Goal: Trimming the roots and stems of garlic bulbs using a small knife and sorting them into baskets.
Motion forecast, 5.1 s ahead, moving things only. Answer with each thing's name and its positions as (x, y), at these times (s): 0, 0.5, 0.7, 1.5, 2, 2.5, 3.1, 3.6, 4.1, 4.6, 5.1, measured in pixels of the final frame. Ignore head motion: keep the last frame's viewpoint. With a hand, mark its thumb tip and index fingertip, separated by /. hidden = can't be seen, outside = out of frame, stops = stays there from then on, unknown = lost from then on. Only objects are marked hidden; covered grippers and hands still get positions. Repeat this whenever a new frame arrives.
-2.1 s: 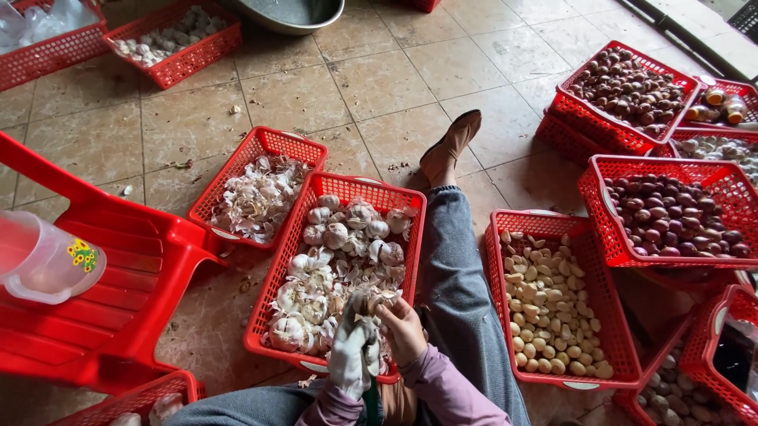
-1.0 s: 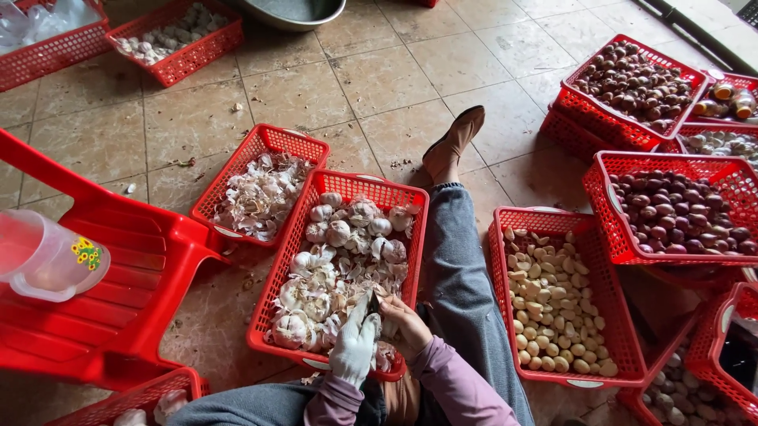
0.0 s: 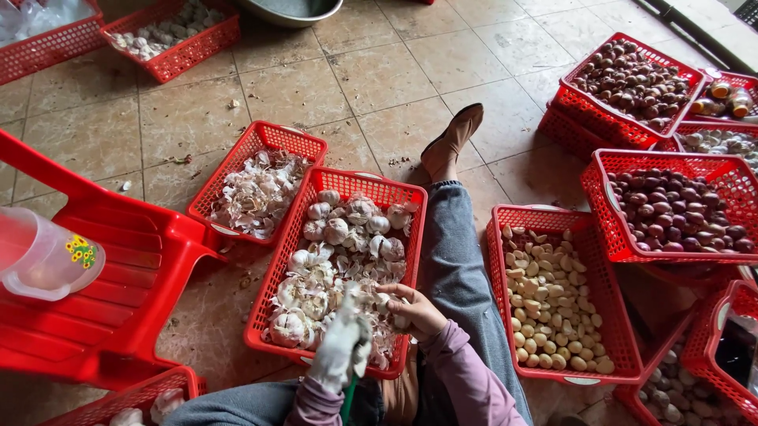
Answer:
small green-handled knife: (353, 367) (360, 362) (370, 350) (345, 358) (362, 344) (362, 344) (366, 347) (358, 359) (366, 349) stops
left hand: (351, 310)/(354, 285) (371, 322)/(366, 287) (379, 326)/(377, 293) (343, 317)/(349, 286) (370, 321)/(363, 292) (368, 319)/(368, 297) (375, 329)/(368, 296) (359, 313)/(356, 291) (374, 327)/(371, 295) (376, 326)/(371, 297) (381, 333)/(384, 305)
right hand: (389, 306)/(378, 289) (392, 301)/(378, 285) (391, 301)/(378, 287) (393, 305)/(384, 276) (389, 307)/(376, 300) (383, 313)/(379, 288) (386, 306)/(379, 294) (391, 302)/(386, 288) (392, 310)/(393, 272) (392, 308)/(389, 296) (396, 306)/(393, 295)

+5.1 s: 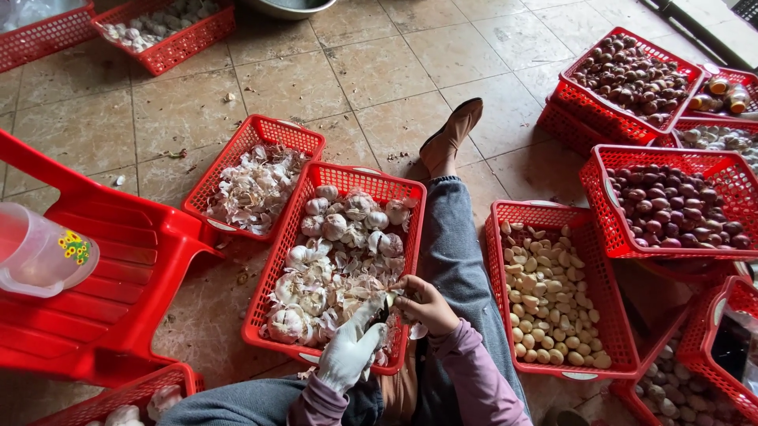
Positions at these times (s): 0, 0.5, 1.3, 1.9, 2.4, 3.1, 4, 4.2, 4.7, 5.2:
small green-handled knife: (370, 343) (368, 352) (363, 357) (363, 359) (365, 358) (368, 346) (364, 362) (364, 362) (369, 363) (372, 361)
garlic clove: (392, 298) (392, 292) (395, 285) (388, 287) (374, 291) (386, 297) (385, 305) (383, 299) stops
left hand: (381, 329)/(384, 301) (384, 327)/(381, 286) (379, 324)/(375, 284) (376, 322)/(374, 284) (362, 306)/(358, 281) (381, 328)/(377, 289) (371, 320)/(380, 297) (372, 320)/(376, 298) (376, 324)/(372, 288) (374, 319)/(377, 293)
right hand: (396, 302)/(393, 290) (401, 296)/(398, 288) (406, 293)/(396, 268) (389, 294)/(386, 281) (386, 299)/(382, 282) (393, 301)/(383, 290) (392, 304)/(383, 297) (391, 302)/(383, 289) (394, 298)/(390, 287) (387, 300)/(383, 293)

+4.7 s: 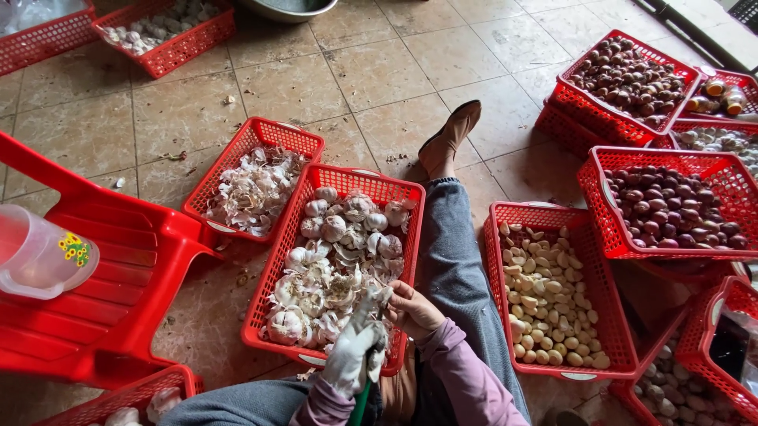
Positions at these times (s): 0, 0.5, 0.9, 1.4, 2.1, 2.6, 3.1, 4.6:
small green-handled knife: (368, 363) (371, 361) (368, 361) (359, 365) (367, 350) (371, 344) (338, 358) (338, 352)
left hand: (375, 324)/(371, 289) (373, 320)/(376, 293) (367, 316)/(375, 299) (362, 318)/(355, 284) (378, 324)/(377, 293) (383, 329)/(379, 293) (334, 307)/(320, 278) (349, 303)/(341, 287)
right hand: (393, 299)/(389, 287) (386, 301)/(382, 293) (387, 301)/(375, 290) (386, 297)/(381, 290) (390, 296)/(384, 280) (391, 298)/(382, 287) (474, 267)/(473, 246) (367, 291)/(355, 276)

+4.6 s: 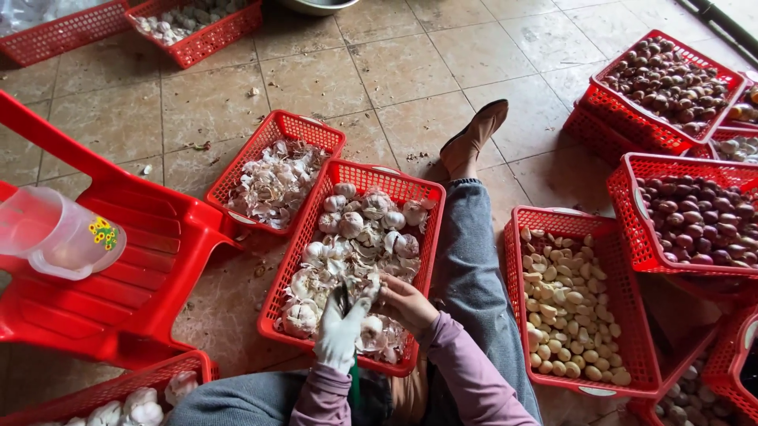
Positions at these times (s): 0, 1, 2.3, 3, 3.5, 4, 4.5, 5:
small green-handled knife: (351, 349) (368, 352) (364, 351) (368, 354) (369, 344) (373, 361) (373, 347) (355, 355)
garlic clove: (375, 285) (379, 300) (375, 300) (386, 283) (388, 292) (382, 298) (394, 301) (392, 302)
left hand: (364, 301)/(356, 284) (367, 299)/(370, 293) (371, 306)/(375, 292) (366, 319)/(371, 294) (385, 316)/(380, 287) (381, 310)/(381, 297) (384, 315)/(385, 303) (347, 317)/(361, 296)
right hand: (382, 290)/(371, 274) (384, 278)/(377, 287) (381, 305)/(369, 290) (391, 289)/(388, 272) (393, 296)/(392, 286) (387, 302)/(387, 293) (397, 298)/(386, 297) (399, 309)/(385, 278)

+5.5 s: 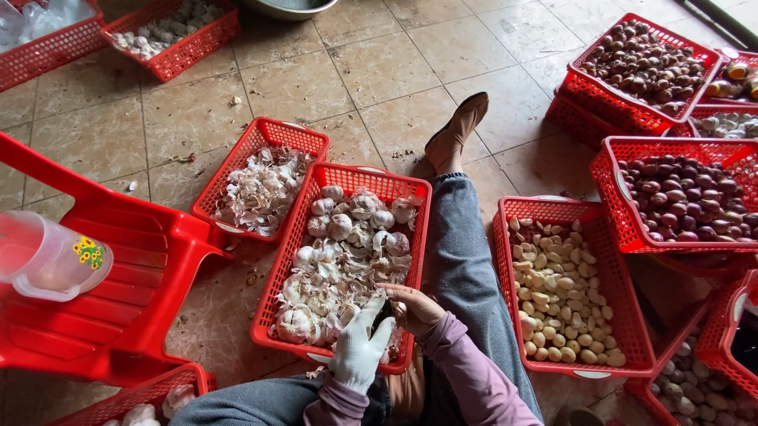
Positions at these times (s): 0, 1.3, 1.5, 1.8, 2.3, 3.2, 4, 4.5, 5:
small green-handled knife: (372, 341) (353, 335) (361, 344) (370, 337) (374, 343) (363, 358) (366, 360) (363, 358) (370, 362)
left hand: (391, 323)/(383, 295) (369, 311)/(359, 284) (376, 318)/(367, 287) (383, 318)/(381, 290) (391, 324)/(386, 289) (378, 319)/(371, 284) (370, 312)/(373, 290) (366, 310)/(370, 295) (381, 321)/(373, 282)
right hand: (391, 294)/(377, 286) (393, 299)/(378, 284) (394, 295)/(380, 277) (393, 294)/(382, 275) (393, 296)/(381, 277) (394, 297)/(389, 290) (394, 301)/(383, 292) (439, 267)/(436, 254) (390, 301)/(384, 301)

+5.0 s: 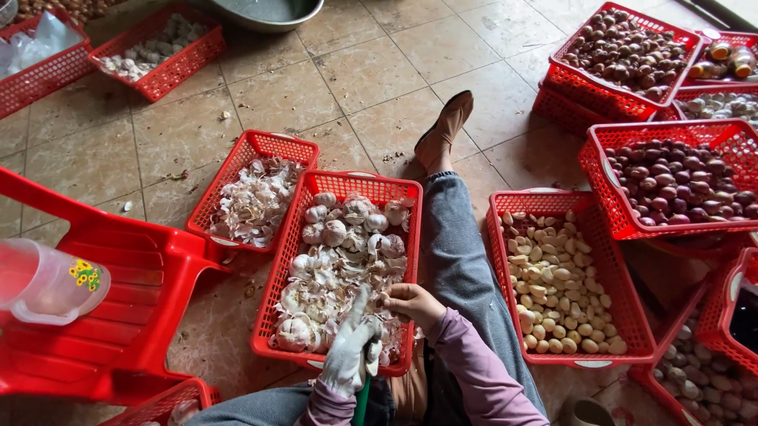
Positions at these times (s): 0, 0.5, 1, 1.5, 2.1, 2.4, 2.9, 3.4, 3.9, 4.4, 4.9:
left hand: (374, 324)/(366, 285) (373, 321)/(375, 298) (357, 310)/(355, 287) (369, 318)/(366, 288) (368, 317)/(369, 295) (363, 315)/(361, 290) (351, 314)/(345, 290) (376, 323)/(369, 289) (358, 316)/(372, 319) (366, 314)/(373, 303) (357, 314)/(356, 288)
right hand: (384, 303)/(378, 303) (385, 306)/(387, 301) (379, 299)/(375, 286) (383, 297)/(380, 291) (383, 300)/(376, 293) (384, 301)/(375, 290) (437, 262)/(430, 266) (387, 295)/(379, 285) (376, 307)/(379, 302) (370, 308)/(367, 295) (392, 291)/(386, 281)

